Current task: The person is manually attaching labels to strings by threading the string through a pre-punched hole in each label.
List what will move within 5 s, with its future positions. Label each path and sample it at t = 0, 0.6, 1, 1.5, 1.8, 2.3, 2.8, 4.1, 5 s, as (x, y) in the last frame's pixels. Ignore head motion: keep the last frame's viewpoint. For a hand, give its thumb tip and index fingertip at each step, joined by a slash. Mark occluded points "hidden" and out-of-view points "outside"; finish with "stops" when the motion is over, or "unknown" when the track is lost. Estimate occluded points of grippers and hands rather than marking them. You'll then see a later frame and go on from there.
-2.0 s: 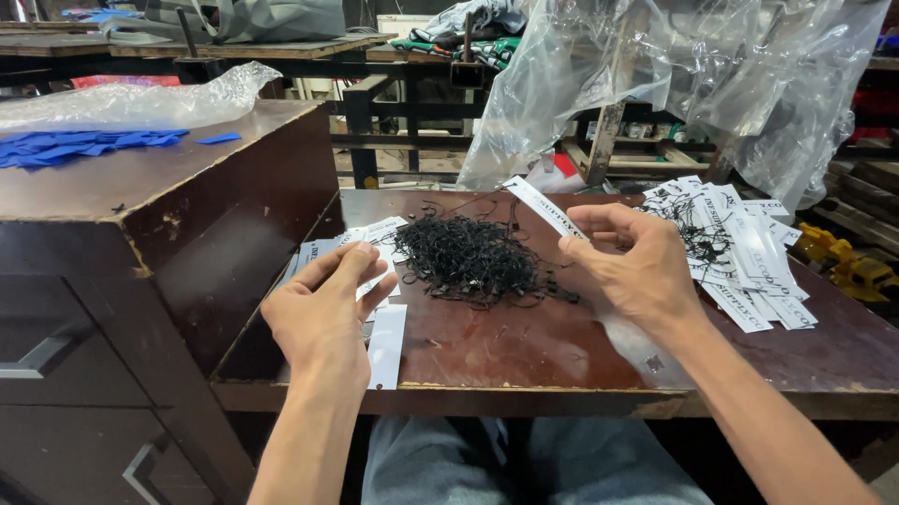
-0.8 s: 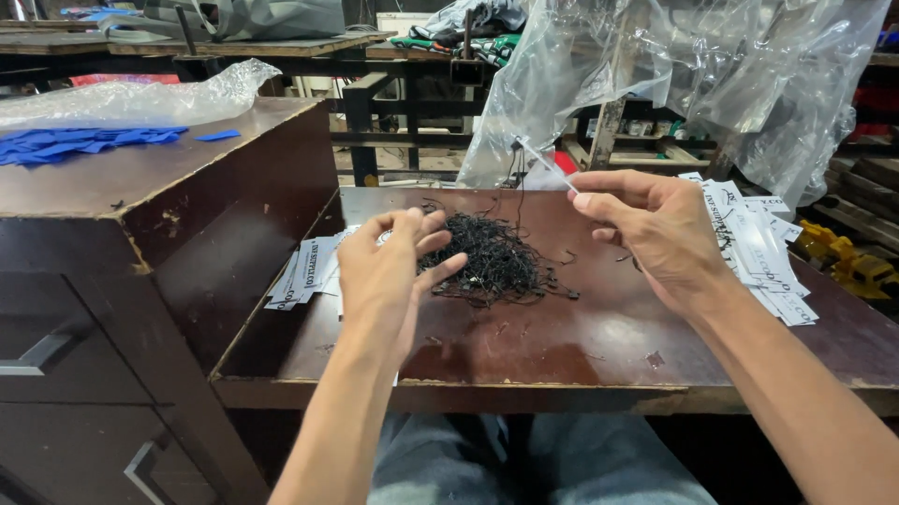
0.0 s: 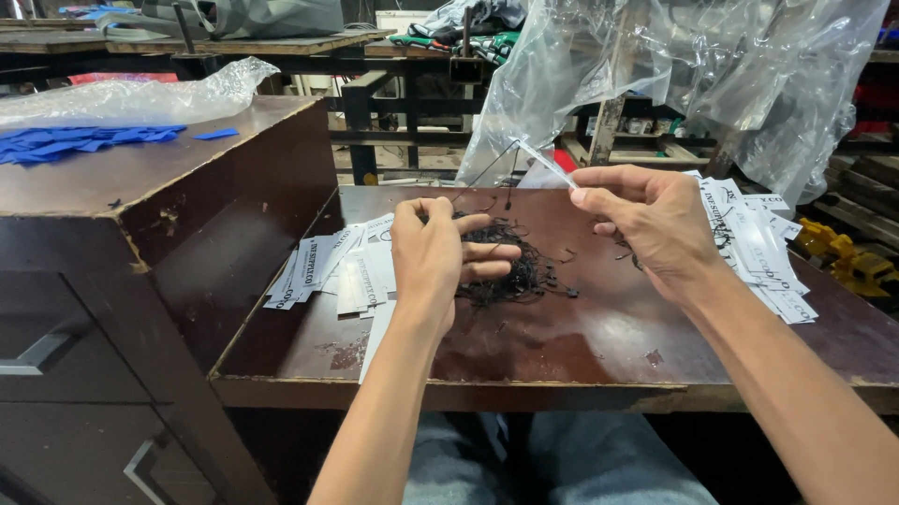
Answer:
white printed label: (548, 164) (581, 171) (647, 178) (759, 215) (743, 238) stops
white printed label: (375, 344) (375, 344) (375, 344) (375, 344) (375, 344) (375, 344) (387, 345) (528, 283) (523, 298)
black tag string: (494, 161) (528, 163) (610, 176) hidden hidden hidden hidden hidden hidden
black tag string: hidden hidden hidden hidden hidden hidden (537, 271) (550, 256) (526, 240)
left hand: (440, 201)/(443, 208) (429, 219)/(441, 224) (513, 242)/(512, 257) (479, 247)/(481, 252) (402, 242)/(411, 253) (407, 320)/(393, 293) (410, 421)/(406, 337) (522, 235)/(515, 225) (522, 258)/(512, 235)
right hand: (570, 197)/(574, 172) (603, 201)/(605, 183) (666, 212)/(672, 188) (766, 226)/(789, 226) (744, 216)/(768, 226) (609, 256)/(607, 249) (537, 264)/(530, 270) (558, 240)/(559, 228) (538, 233)/(535, 224)

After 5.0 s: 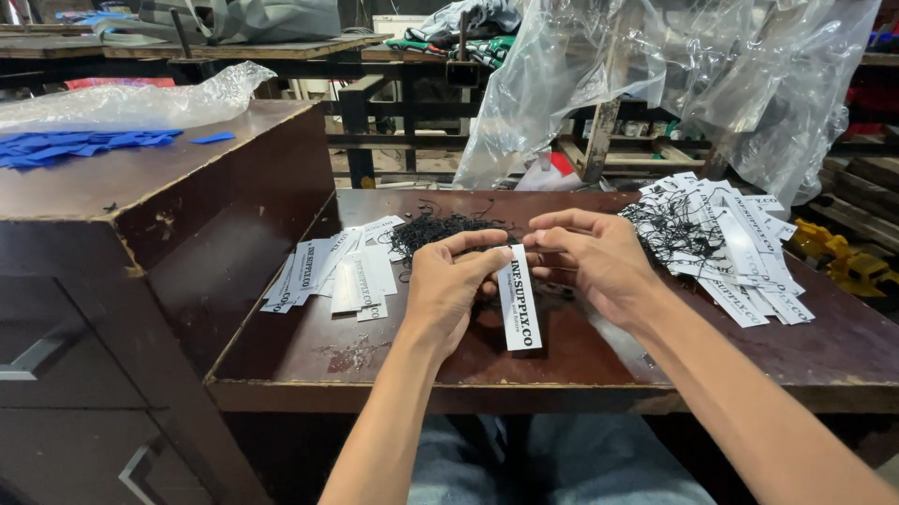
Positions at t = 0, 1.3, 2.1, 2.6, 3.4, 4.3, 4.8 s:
white printed label: (517, 297) (515, 268) (523, 235) (527, 217) (537, 213) (543, 210) (513, 253)
black tag string: (521, 241) (487, 239) (509, 251) (490, 253) (507, 263) (508, 249) hidden
left hand: (518, 259)/(508, 236) (492, 235)/(488, 234) (483, 232)/(478, 233) (482, 239)/(477, 238) (511, 260)/(509, 243) (503, 259)/(504, 244) (481, 249)/(483, 241)
right hand: (533, 234)/(530, 225) (486, 307)/(502, 245) (516, 256)/(518, 241) (496, 259)/(502, 262) (515, 261)/(521, 271) (512, 206)/(531, 240) (498, 245)/(500, 249)

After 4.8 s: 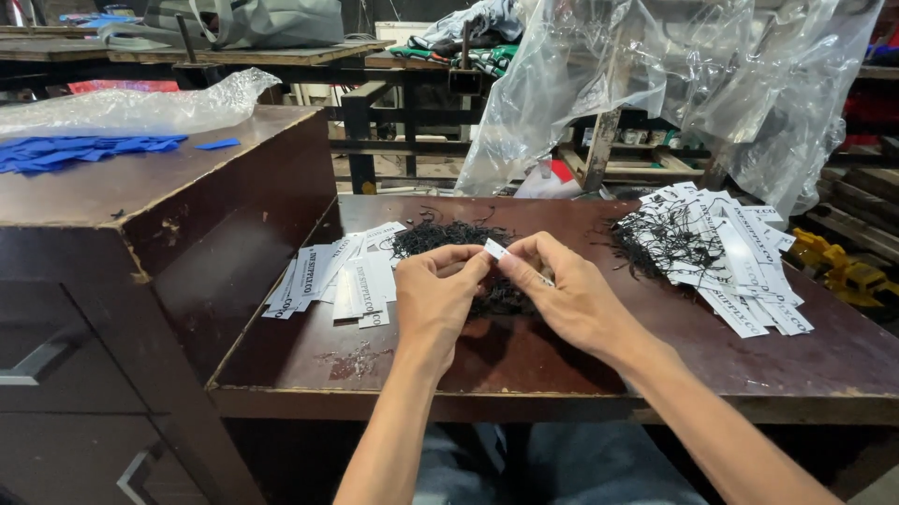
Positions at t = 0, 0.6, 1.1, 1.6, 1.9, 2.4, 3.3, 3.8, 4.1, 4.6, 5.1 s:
white printed label: (517, 264) (523, 272) (528, 278) (506, 269) (508, 268) (520, 258) (546, 231) (571, 218) (590, 206) (599, 194) (745, 188)
black tag string: hidden hidden hidden hidden (463, 254) (473, 237) (494, 217) (525, 213) (544, 195) (561, 194) (696, 187)
left hand: (483, 258)/(486, 249) (483, 257)/(489, 253) (499, 252)/(499, 256) (458, 247)/(465, 249) (449, 254)/(454, 249) (457, 233)/(463, 226) (457, 239)/(476, 240) (456, 247)/(468, 251) (455, 245)/(467, 248) (521, 259)/(530, 268) (548, 275)/(558, 282)
right hand: (501, 254)/(503, 258) (499, 268)/(501, 261) (497, 275)/(504, 256) (502, 296)/(512, 260) (503, 293)/(519, 259) (515, 282)/(537, 256) (535, 255)/(561, 235) (563, 232)/(591, 217) (587, 218)/(608, 208) (602, 209)/(620, 199) (729, 193)/(767, 189)

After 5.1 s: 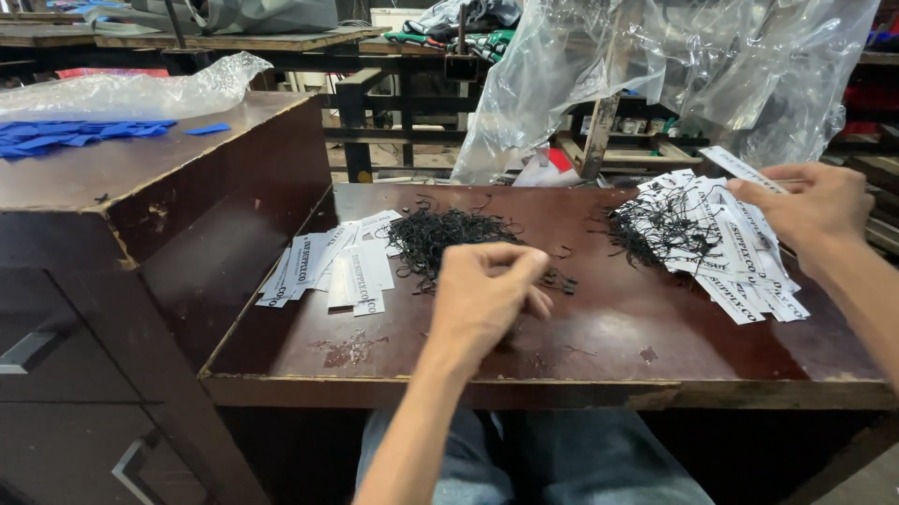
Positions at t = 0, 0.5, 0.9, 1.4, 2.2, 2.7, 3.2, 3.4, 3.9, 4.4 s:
white printed label: (744, 173) (728, 195) (725, 195) (731, 206) stops
white printed label: (374, 265) (374, 265) (374, 265) (374, 265) (374, 265) (374, 265) (362, 255) (354, 255) (362, 245) (347, 225)
black tag string: hidden hidden hidden hidden hidden (517, 255) (523, 249) (531, 249) (530, 248) (542, 245)
left hand: (545, 260)/(555, 267) (428, 233)/(438, 246) (428, 233)/(438, 250) (419, 240)/(427, 238) (360, 266)/(353, 258) (352, 262)/(357, 283) (337, 259)/(346, 241) (357, 246)/(365, 229) (374, 263)/(355, 220) (365, 245)/(353, 225)
right hand: (729, 179)/(767, 175) (704, 194)/(744, 200) (703, 194)/(746, 188) (549, 240)/(554, 226) (509, 268)/(512, 266) (519, 246)/(517, 248) (529, 247)/(520, 238) (543, 244)/(528, 234) (533, 238)/(533, 223) (549, 226)/(547, 227)

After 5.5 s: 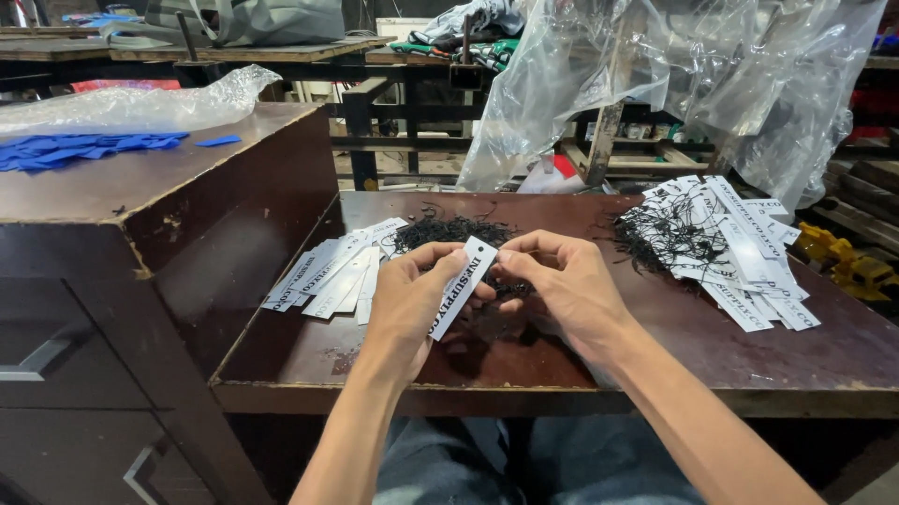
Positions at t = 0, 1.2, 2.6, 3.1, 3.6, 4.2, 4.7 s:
white printed label: (461, 288) (475, 298) (497, 230) (512, 223) (536, 208) (543, 211) (517, 207)
black tag string: (496, 260) (489, 257) (457, 216) (459, 210) (465, 192) (452, 185) (454, 190)
left hand: (465, 253)/(476, 249) (490, 272)/(480, 241) (456, 222)/(460, 210) (437, 220)/(444, 210) (423, 201)/(429, 190) (389, 179)/(396, 170) (433, 177)/(435, 176)
right hand: (493, 256)/(491, 255) (482, 261)/(470, 262) (496, 260)/(513, 228) (514, 256)/(530, 220) (539, 234)/(554, 203) (549, 234)/(563, 204) (517, 236)/(531, 204)

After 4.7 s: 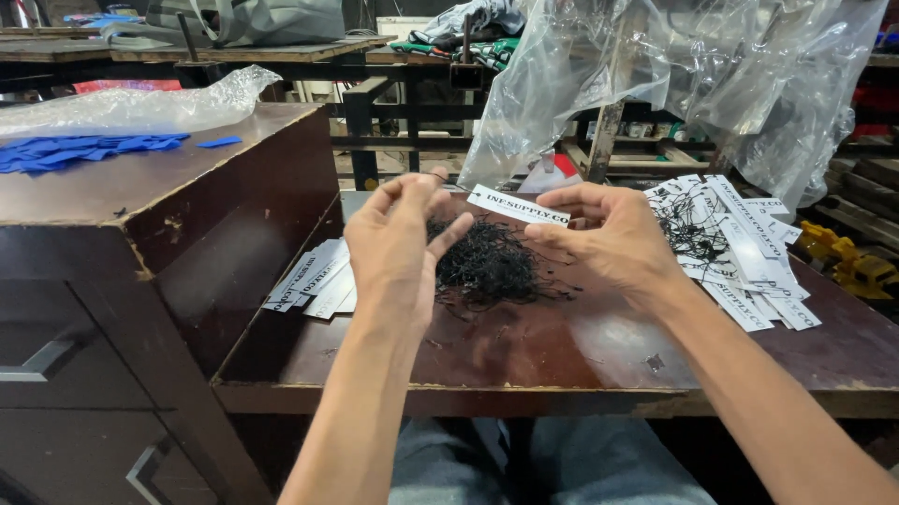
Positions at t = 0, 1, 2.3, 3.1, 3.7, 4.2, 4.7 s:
white printed label: (518, 208) (527, 189) (502, 214) (423, 229) (416, 222) (465, 246) (505, 225)
black tag string: (455, 191) (482, 198) (466, 214) (391, 253) (397, 274) (427, 239) (464, 226)
left hand: (434, 178)/(435, 177) (484, 208)/(465, 197) (480, 226)/(452, 213) (396, 225)/(395, 241) (389, 222)/(385, 237) (436, 242)/(438, 248) (463, 249)/(459, 249)
right hand: (518, 236)/(532, 205) (533, 210)/(544, 183) (505, 241)/(519, 205) (490, 262)/(488, 250) (541, 253)/(543, 238) (477, 287)/(484, 245) (519, 259)/(526, 230)

